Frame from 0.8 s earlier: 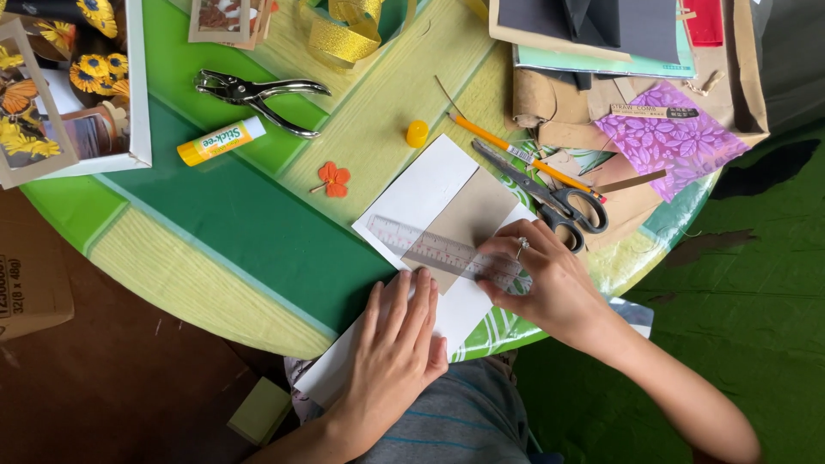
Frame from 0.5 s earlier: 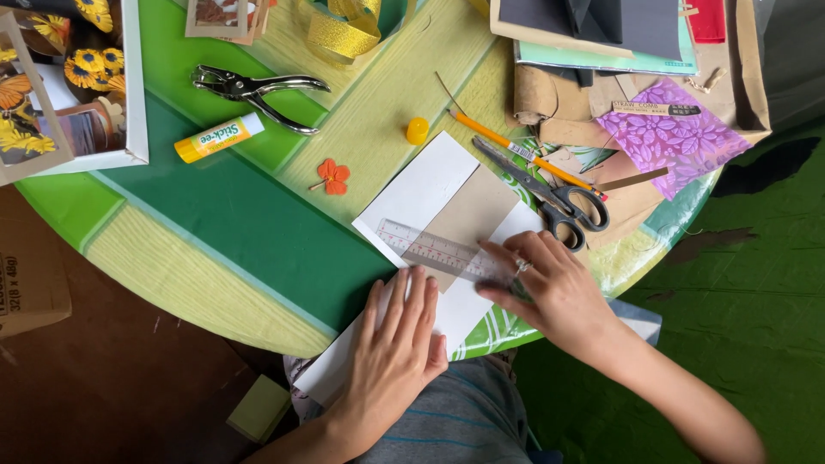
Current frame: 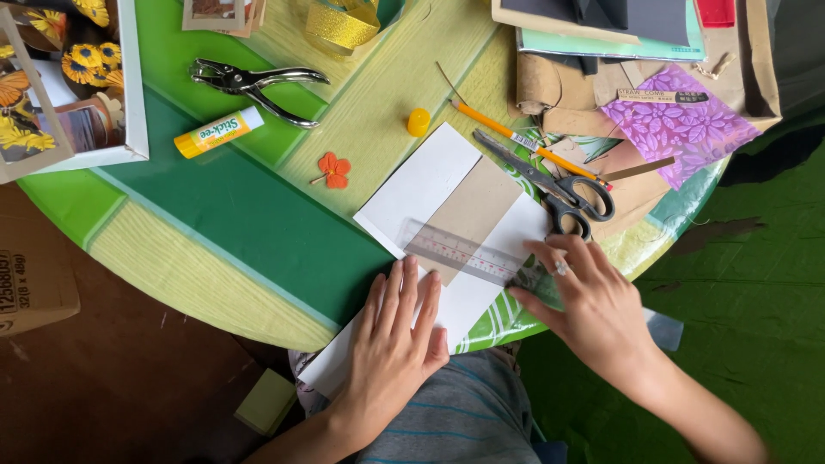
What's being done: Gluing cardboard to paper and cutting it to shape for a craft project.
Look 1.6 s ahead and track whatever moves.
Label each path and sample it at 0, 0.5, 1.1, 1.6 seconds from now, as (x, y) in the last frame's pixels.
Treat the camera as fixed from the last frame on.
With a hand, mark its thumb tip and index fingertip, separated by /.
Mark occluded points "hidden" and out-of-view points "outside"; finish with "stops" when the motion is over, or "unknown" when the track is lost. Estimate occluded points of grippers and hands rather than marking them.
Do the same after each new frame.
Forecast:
clear plastic ruler: (539, 282) (536, 285) (598, 324) (477, 245)
white paper with brown cardboard strip: (421, 262) (421, 261) (330, 259) (351, 233)
left hand: (438, 323)/(436, 273) (457, 352)/(435, 272) (262, 297)/(283, 291) (323, 233)/(190, 218)
right hand: (513, 290)/(531, 244) (537, 308)/(540, 275) (580, 307)/(574, 284) (479, 249)/(458, 198)

